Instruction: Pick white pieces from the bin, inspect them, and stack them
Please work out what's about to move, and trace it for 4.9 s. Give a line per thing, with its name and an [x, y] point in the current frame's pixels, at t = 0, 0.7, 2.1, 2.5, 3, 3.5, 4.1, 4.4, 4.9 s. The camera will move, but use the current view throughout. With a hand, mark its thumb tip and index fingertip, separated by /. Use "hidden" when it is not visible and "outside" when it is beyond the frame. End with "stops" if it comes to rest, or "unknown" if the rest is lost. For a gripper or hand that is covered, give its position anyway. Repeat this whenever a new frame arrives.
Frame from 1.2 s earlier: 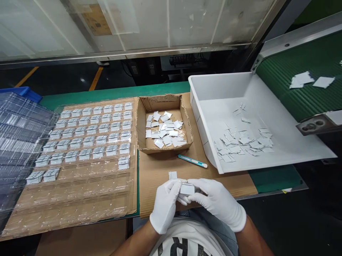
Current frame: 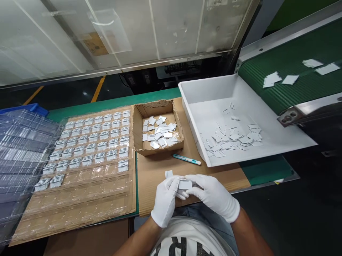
white rectangular piece: [185, 184] [182, 184] [179, 185] [175, 176] [182, 173] [177, 174] stops
left hand: [180, 177]/[185, 179] [178, 178]/[182, 179] [180, 188]/[182, 203] [165, 177]/[165, 168] [166, 176]/[167, 170] [164, 176]/[166, 170] stops
right hand: [188, 187]/[181, 182] [186, 188]/[179, 185] [179, 183]/[182, 185] [177, 172]/[177, 175] [183, 169]/[184, 171] [179, 171]/[179, 175] [177, 169]/[178, 171] [178, 167]/[180, 170] [176, 169]/[177, 171]

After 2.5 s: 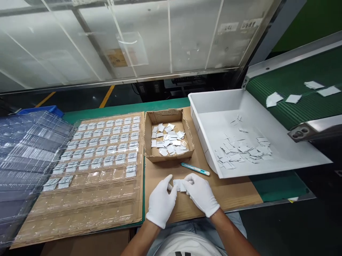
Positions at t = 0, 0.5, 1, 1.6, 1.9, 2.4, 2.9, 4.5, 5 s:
white rectangular piece: [183, 186] [190, 182] [185, 184] [184, 182] [186, 181] [183, 182] [179, 184] hidden hidden
right hand: [185, 181]/[185, 185] [192, 178]/[192, 181] [187, 180]/[187, 184] [185, 178]/[186, 180] [187, 176]/[188, 179] [184, 178]/[185, 180] [182, 181]/[181, 183] [229, 119]/[228, 117] [220, 123]/[220, 120]

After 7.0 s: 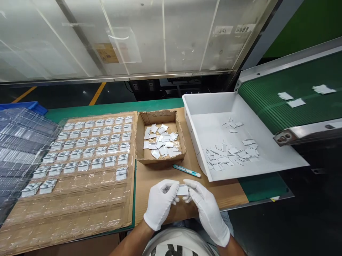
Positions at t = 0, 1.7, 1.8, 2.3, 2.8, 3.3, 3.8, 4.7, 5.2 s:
white rectangular piece: hidden hidden hidden hidden hidden [182, 178] [177, 172] hidden hidden
right hand: [190, 187]/[183, 182] [215, 139]/[214, 137] [216, 139]/[215, 137] [209, 142]/[211, 140] [209, 138]/[212, 140] [185, 183]/[185, 186] [183, 179]/[185, 173] [203, 145]/[205, 143] [188, 183]/[188, 187]

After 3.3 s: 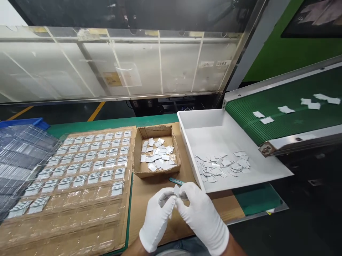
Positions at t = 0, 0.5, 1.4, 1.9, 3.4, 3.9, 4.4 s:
white rectangular piece: [177, 191] [171, 184] hidden hidden hidden hidden hidden
white rectangular piece: hidden hidden hidden [179, 190] [178, 204] stops
left hand: [177, 194]/[177, 195] [172, 181]/[172, 187] [174, 197]/[167, 176] [180, 193]/[179, 191] [177, 197]/[178, 205] unknown
right hand: [179, 195]/[180, 198] [178, 191]/[180, 185] [197, 157]/[199, 156] [182, 195]/[182, 199] [177, 214]/[176, 198] stops

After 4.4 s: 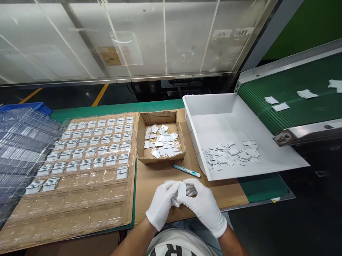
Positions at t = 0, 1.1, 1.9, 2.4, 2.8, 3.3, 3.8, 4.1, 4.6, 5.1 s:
white rectangular piece: [182, 190] [181, 185] [182, 186] [182, 186] [182, 186] [183, 191] [184, 193] [181, 197] [183, 195] [184, 196]
left hand: [182, 183]/[180, 195] [177, 180]/[183, 186] [177, 181]/[183, 186] [177, 181]/[183, 186] [177, 181]/[183, 187] [183, 188]/[181, 185] [183, 188]/[181, 182] [182, 196]/[183, 183] [184, 185]/[184, 193] [185, 185]/[185, 193]
right hand: [180, 198]/[180, 185] [184, 191]/[183, 182] [184, 190]/[183, 182] [184, 190]/[183, 182] [185, 191]/[183, 184] [188, 193]/[183, 192] [184, 197]/[180, 183] [180, 202]/[179, 188] [178, 202]/[185, 193] [178, 202]/[187, 195]

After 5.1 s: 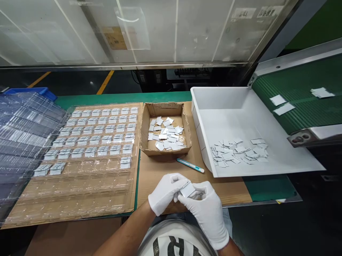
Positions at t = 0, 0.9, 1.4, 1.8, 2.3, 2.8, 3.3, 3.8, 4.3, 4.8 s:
white rectangular piece: [188, 190] [177, 178] [183, 174] [183, 174] [187, 172] [186, 171] [186, 171] [183, 173] [184, 173] [187, 171]
left hand: [190, 180]/[188, 187] [167, 174]/[169, 167] [168, 175]/[172, 171] [172, 177]/[172, 171] [172, 176]/[172, 173] [173, 176]/[173, 174] [173, 176]/[173, 174] [173, 186]/[173, 171] [173, 182]/[174, 173] [173, 178]/[174, 172]
right hand: [180, 196]/[190, 189] [179, 180]/[176, 174] [184, 176]/[182, 170] [184, 176]/[182, 168] [188, 173]/[186, 166] [186, 173]/[186, 166] [186, 173]/[186, 166] [184, 175]/[183, 168] [184, 174]/[183, 167] [187, 172]/[186, 165]

